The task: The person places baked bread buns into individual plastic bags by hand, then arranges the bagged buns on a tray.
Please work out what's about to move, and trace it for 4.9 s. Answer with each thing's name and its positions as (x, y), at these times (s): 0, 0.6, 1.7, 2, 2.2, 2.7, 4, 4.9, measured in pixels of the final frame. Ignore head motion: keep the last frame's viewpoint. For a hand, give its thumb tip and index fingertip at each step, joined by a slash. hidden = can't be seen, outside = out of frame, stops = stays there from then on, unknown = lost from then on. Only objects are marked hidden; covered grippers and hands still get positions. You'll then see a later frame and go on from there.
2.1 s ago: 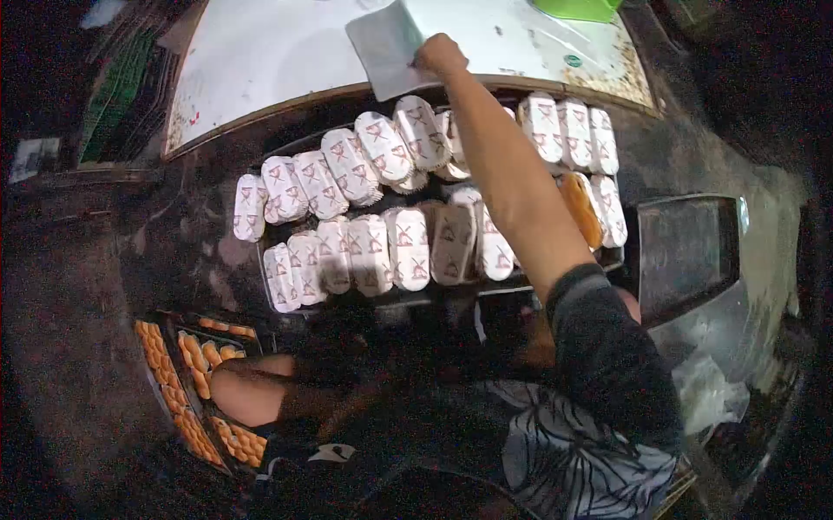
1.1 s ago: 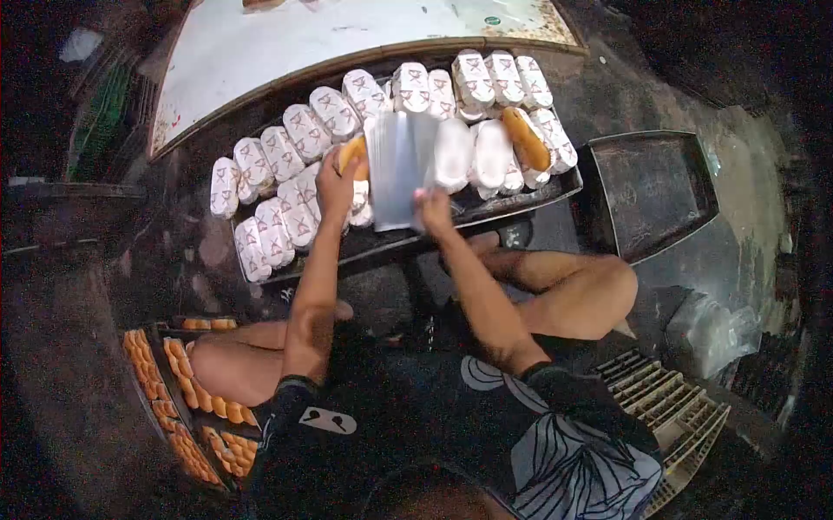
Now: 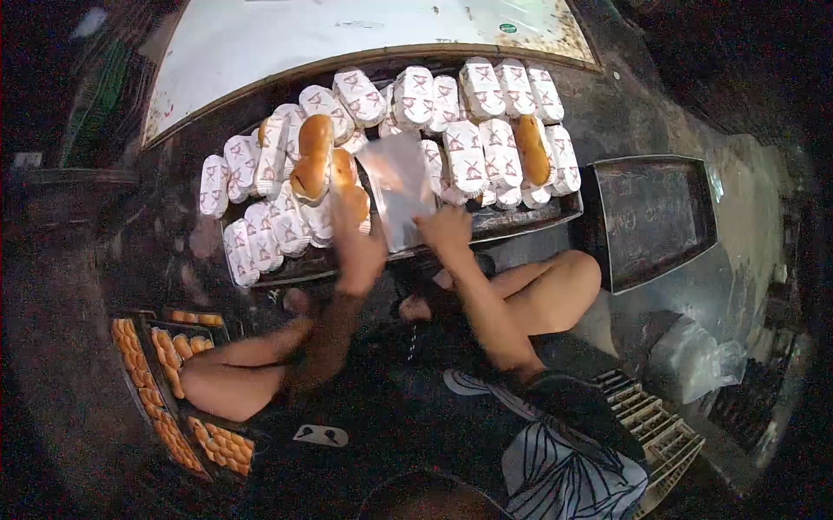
stack of clear plastic bags: (398, 188) (370, 191) stops
bun in paper liner: (312, 159) (312, 159) (330, 217) (298, 265) (296, 251) hidden hidden hidden
bun in paper liner: (349, 186) (349, 186) (349, 186) (349, 186) (349, 186) (349, 186) (368, 157) (315, 261)
clear plastic bag: hidden (395, 220) (243, 243) (268, 243) (291, 247) hidden hidden hidden
clear plastic bag: hidden hidden hidden hidden hidden hidden (273, 230) (312, 254)
left hand: (376, 218)/(344, 201) (399, 272)/(399, 259) (227, 247)/(239, 225) (263, 244)/(272, 213) (279, 243)/(309, 225) (393, 255)/(389, 250) (247, 237)/(255, 218) (301, 250)/(319, 226)
right hand: (423, 220)/(444, 207) (405, 269)/(418, 270) (348, 242)/(342, 211) (331, 291)/(305, 261) (325, 294)/(324, 252) (358, 199)/(362, 166) (367, 167)/(353, 154) (339, 269)/(371, 224)

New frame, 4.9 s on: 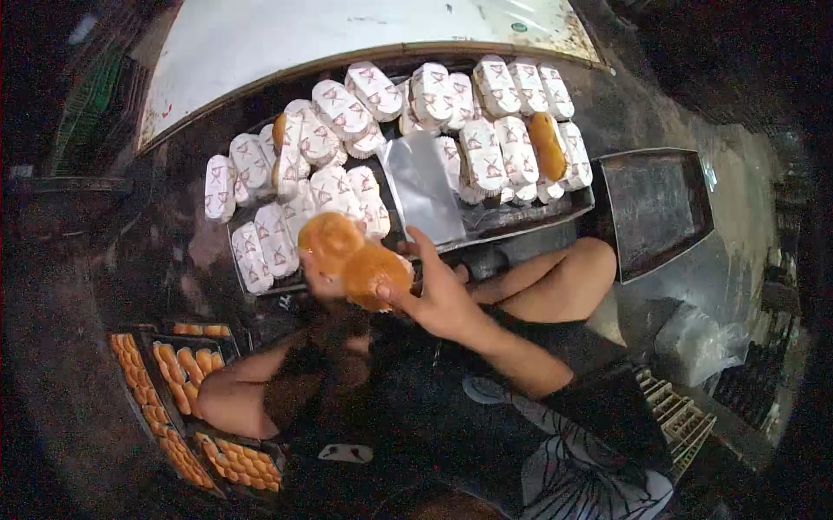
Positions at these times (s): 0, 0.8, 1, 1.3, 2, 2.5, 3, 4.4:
bun in paper liner: (355, 261) outside outside outside hidden hidden hidden hidden
bun in paper liner: (517, 151) (517, 151) (517, 151) (517, 151) (540, 136) (450, 252) (365, 247) hidden
clear plastic bag: (346, 255) outside outside outside hidden hidden hidden hidden
clear plastic bag: hidden hidden (424, 203) (417, 190) (295, 214) (317, 218) (361, 240) hidden
left hand: (335, 250)/(351, 225) (409, 261)/(407, 259) (422, 255)/(417, 248) (396, 225)/(392, 203) (269, 214)/(286, 194) (289, 235)/(298, 200) (351, 246)/(374, 220) (399, 206)/(403, 192)
right hand: (387, 268)/(413, 220) (418, 287)/(426, 284) (435, 257)/(439, 243) (433, 217)/(410, 206) (532, 161)/(540, 143) (480, 239)/(474, 216) (410, 274)/(420, 238) (457, 217)/(449, 197)

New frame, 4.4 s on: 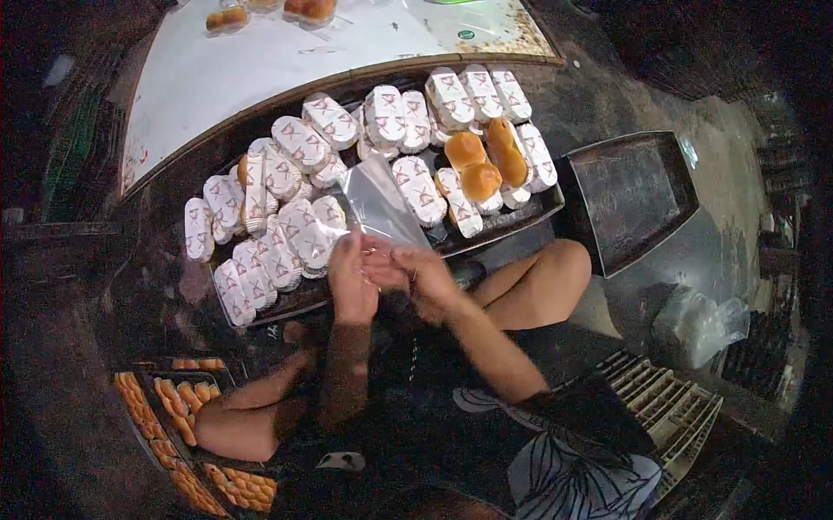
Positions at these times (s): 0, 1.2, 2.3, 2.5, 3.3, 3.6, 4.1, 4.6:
bun in paper liner: (472, 166) (327, 308) (313, 25) (313, 25) hidden hidden hidden hidden
bun in paper liner: (458, 203) (458, 203) (458, 203) (458, 203) (353, 313) (347, 305) (340, 223) hidden
clear plastic bag: (371, 227) (315, 297) (317, 30) (317, 30) hidden hidden hidden hidden
clear plastic bag: hidden hidden (384, 236) (385, 234) (281, 266) (308, 267) (344, 226) hidden
left hand: (351, 235)/(356, 220) (316, 295)/(335, 265) (397, 280)/(390, 277) (397, 276)/(387, 263) (275, 272)/(266, 244) (318, 290)/(325, 245) (392, 299)/(380, 275) (383, 283)/(379, 278)
right hand: (409, 238)/(402, 219) (363, 315)/(383, 267) (403, 273)/(402, 272) (418, 241)/(398, 237) (380, 318)/(376, 282) (368, 308)/(393, 251) (389, 238)/(387, 213) (390, 323)/(398, 317)

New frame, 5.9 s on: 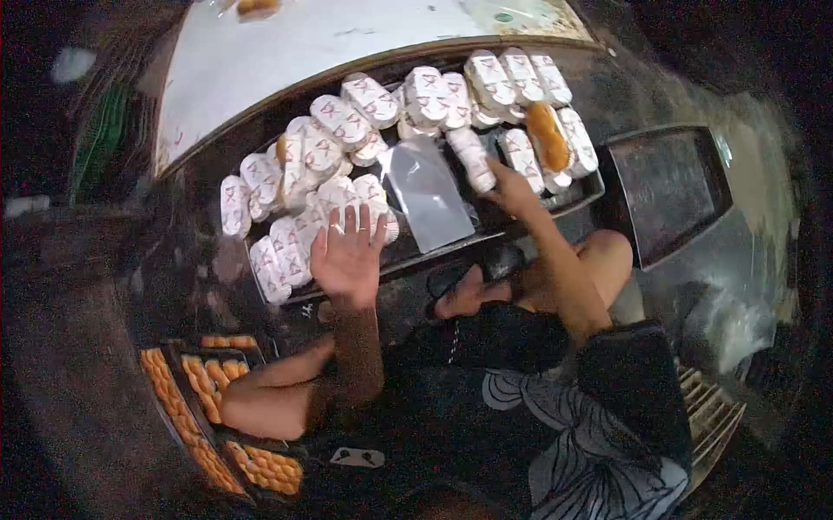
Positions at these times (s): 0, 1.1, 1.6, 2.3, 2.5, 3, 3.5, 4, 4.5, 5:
bun in paper liner: (471, 160) (417, 295) (374, 270) hidden hidden hidden hidden hidden hidden hidden
bun in paper liner: hidden hidden hidden (340, 213) (340, 213) (340, 213) (409, 234) (357, 247) (354, 235) hidden
clear plastic bag: (349, 221) (370, 247) (369, 264) hidden hidden hidden hidden hidden hidden hidden
clear plastic bag: hidden hidden hidden hidden (423, 220) (328, 249) (300, 206) (289, 240) (359, 237) hidden
left hand: (324, 229)/(337, 210) (354, 250)/(334, 201) (332, 260)/(368, 231) (414, 267)/(412, 260) (421, 269)/(421, 264) (316, 248)/(322, 240) (300, 215)/(308, 203) (277, 249)/(275, 219) (395, 263)/(380, 238) (407, 258)/(404, 262)
right hand: (487, 189)/(491, 163) (410, 265)/(430, 216) (403, 302)/(414, 236) (407, 278)/(410, 264) (428, 281)/(434, 281) (367, 249)/(366, 223) (445, 235)/(433, 220) (398, 273)/(395, 224) (397, 250)/(395, 222) (421, 301)/(429, 294)

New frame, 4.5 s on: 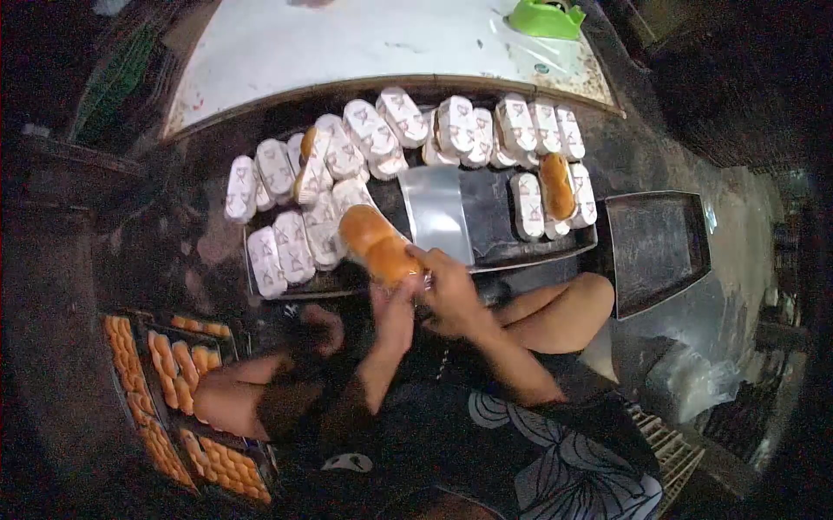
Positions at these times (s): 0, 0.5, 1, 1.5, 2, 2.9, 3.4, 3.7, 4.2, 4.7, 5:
bun in paper liner: hidden (358, 212) (358, 212) (406, 241) (391, 293) (396, 280) (356, 277) (413, 143) hidden hidden hidden
clear plastic bag: hidden hidden (372, 241) (270, 265) (324, 280) (335, 248) (351, 272) (416, 141) hidden hidden hidden
clear plastic bag: hidden hidden hidden hidden hidden hidden hidden hidden (432, 246) (295, 275) (287, 258)
left hand: (414, 280)/(399, 253) (414, 277)/(408, 280) (364, 265)/(363, 249) (249, 274)/(256, 262) (335, 285)/(290, 250) (356, 276)/(344, 243) (334, 277)/(371, 254) (446, 286)/(443, 267) (409, 291)/(407, 287) (287, 275)/(287, 255) (273, 252)/(279, 243)
right hand: (419, 267)/(421, 241) (423, 319)/(431, 314) (401, 249)/(380, 238) (401, 250)/(407, 228) (384, 293)/(397, 284) (397, 267)/(403, 260) (399, 305)/(419, 254) (413, 129)/(423, 123) (417, 301)/(423, 299) (322, 278)/(316, 256) (335, 242)/(326, 225)

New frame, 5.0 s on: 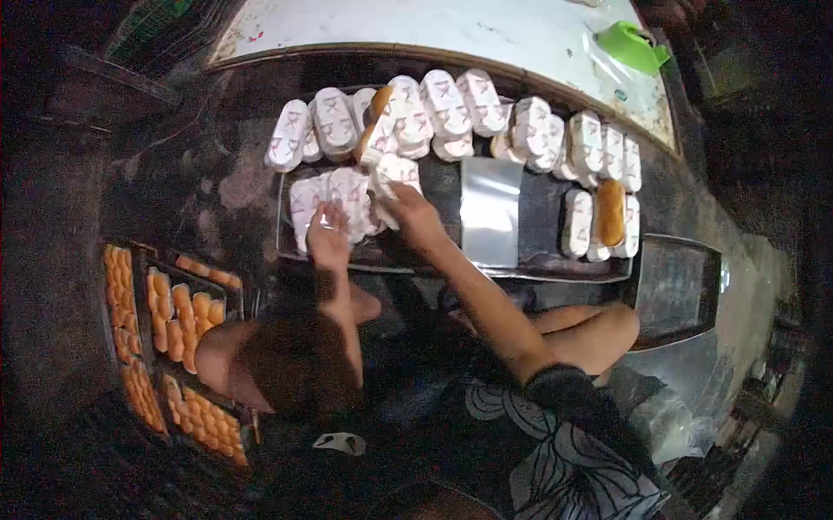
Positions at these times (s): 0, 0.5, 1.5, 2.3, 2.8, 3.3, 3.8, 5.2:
bun in paper liner: (385, 192) (439, 291) (599, 19) hidden hidden hidden hidden hidden
bun in paper liner: (377, 125) (377, 125) (377, 125) (377, 125) (392, 239) (393, 250) (583, 40) hidden
clear plastic bag: (328, 218) (372, 222) (602, 25) hidden hidden hidden hidden hidden
clear plastic bag: hidden hidden hidden (401, 237) (331, 219) (395, 244) (583, 44) hidden
left hand: (315, 209)/(323, 201) (361, 230)/(340, 188) (474, 273)/(473, 262) (386, 229)/(381, 209) (299, 235)/(311, 198) (394, 241)/(401, 216) (474, 276)/(470, 259) (291, 235)/(312, 206)
right hand: (390, 214)/(385, 194) (478, 301)/(472, 275) (529, 132)/(548, 103) (442, 220)/(413, 215) (412, 234)/(420, 210) (443, 291)/(461, 243) (509, 133)/(528, 105) (500, 268)/(479, 258)

